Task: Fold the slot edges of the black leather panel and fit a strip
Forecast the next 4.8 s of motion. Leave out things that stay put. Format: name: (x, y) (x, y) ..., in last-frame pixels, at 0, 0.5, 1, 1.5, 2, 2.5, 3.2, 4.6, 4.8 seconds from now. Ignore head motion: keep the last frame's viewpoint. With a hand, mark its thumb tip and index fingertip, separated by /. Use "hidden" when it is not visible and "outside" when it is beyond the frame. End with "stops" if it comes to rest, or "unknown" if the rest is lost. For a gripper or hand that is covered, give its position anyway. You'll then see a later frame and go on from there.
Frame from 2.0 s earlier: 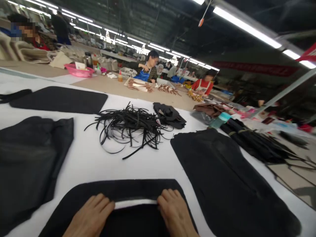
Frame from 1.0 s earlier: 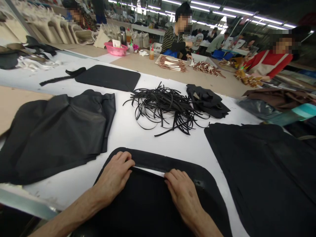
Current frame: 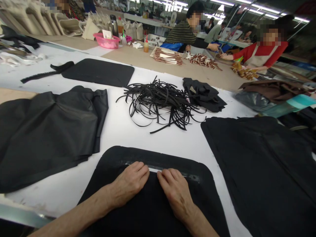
black leather panel with slot: (151, 204) (151, 206) (155, 203) (155, 202) (144, 205) (142, 203) (144, 200) stops
left hand: (144, 178)/(150, 174) (137, 181)/(148, 175) (131, 178)/(144, 175) (130, 178)/(144, 174) (134, 181)/(143, 179) (124, 179)/(126, 179) (114, 172)/(123, 163) (128, 166)/(132, 165) (128, 163)/(132, 164)
right hand: (162, 179)/(156, 173) (170, 184)/(162, 176) (199, 192)/(189, 180) (202, 194)/(190, 180) (160, 184)/(150, 175) (154, 182)/(144, 172) (135, 180)/(125, 170) (143, 166)/(140, 168) (144, 163)/(140, 166)

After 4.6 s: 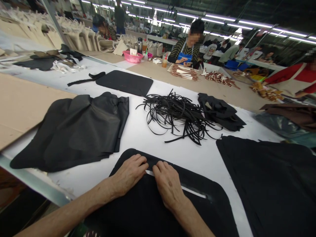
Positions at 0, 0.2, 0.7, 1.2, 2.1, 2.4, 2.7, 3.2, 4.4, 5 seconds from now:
black leather panel with slot: (158, 207) (158, 207) (159, 209) (167, 211) (164, 210) (166, 208) (164, 209) (161, 209) (162, 210) (162, 207)
left hand: (144, 170)/(148, 170) (144, 168)/(147, 169) (145, 164)/(149, 166) (148, 165)/(149, 167) (148, 162)/(148, 166) (147, 162)/(150, 163) (148, 174)/(154, 173) (151, 181)/(164, 172) (165, 186)/(174, 180) (174, 188)/(190, 184)
right hand: (158, 173)/(155, 175) (158, 170)/(155, 173) (180, 180)/(174, 178) (201, 188)/(198, 191) (198, 184)/(198, 191) (198, 184)/(198, 191) (199, 184)/(199, 190) (199, 183)/(198, 189) (197, 183)/(197, 189) (199, 187)/(200, 187)

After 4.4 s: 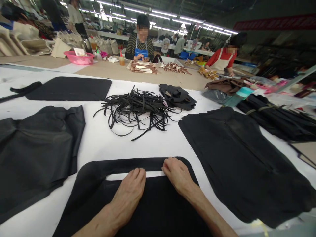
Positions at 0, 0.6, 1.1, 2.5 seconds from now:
black leather panel with slot: (136, 207) (135, 204) (135, 203) (127, 207)
left hand: (136, 184)/(146, 173) (145, 180)/(160, 170) (149, 179)/(166, 169) (112, 201)/(118, 184)
right hand: (165, 166)/(165, 171) (167, 168)/(167, 168) (177, 169)/(177, 170) (111, 175)/(111, 180)

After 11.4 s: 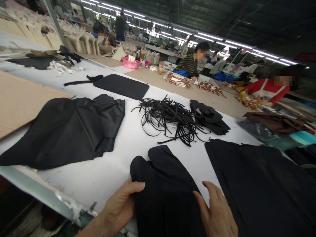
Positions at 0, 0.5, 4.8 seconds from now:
left hand: (145, 185)/(150, 177) (154, 199)/(159, 180) (125, 150)/(124, 144)
right hand: (194, 192)/(198, 183) (168, 190)/(169, 178) (219, 174)/(217, 181)

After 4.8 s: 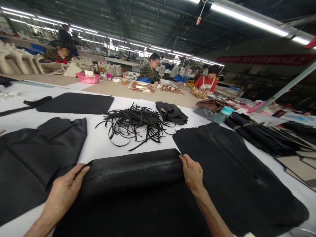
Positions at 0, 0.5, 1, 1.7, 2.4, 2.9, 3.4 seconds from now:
black leather panel with slot: (136, 204) (131, 209) (130, 213) (129, 227) (130, 226) (125, 215) (125, 213)
left hand: (87, 171)/(86, 166) (90, 159)/(89, 154) (131, 234)/(137, 195) outside/(128, 225) outside (108, 179)/(114, 174) (113, 172)/(111, 175)
right hand: (181, 156)/(181, 163) (177, 159)/(177, 165) (183, 158)/(182, 157) outside/(149, 219) unknown

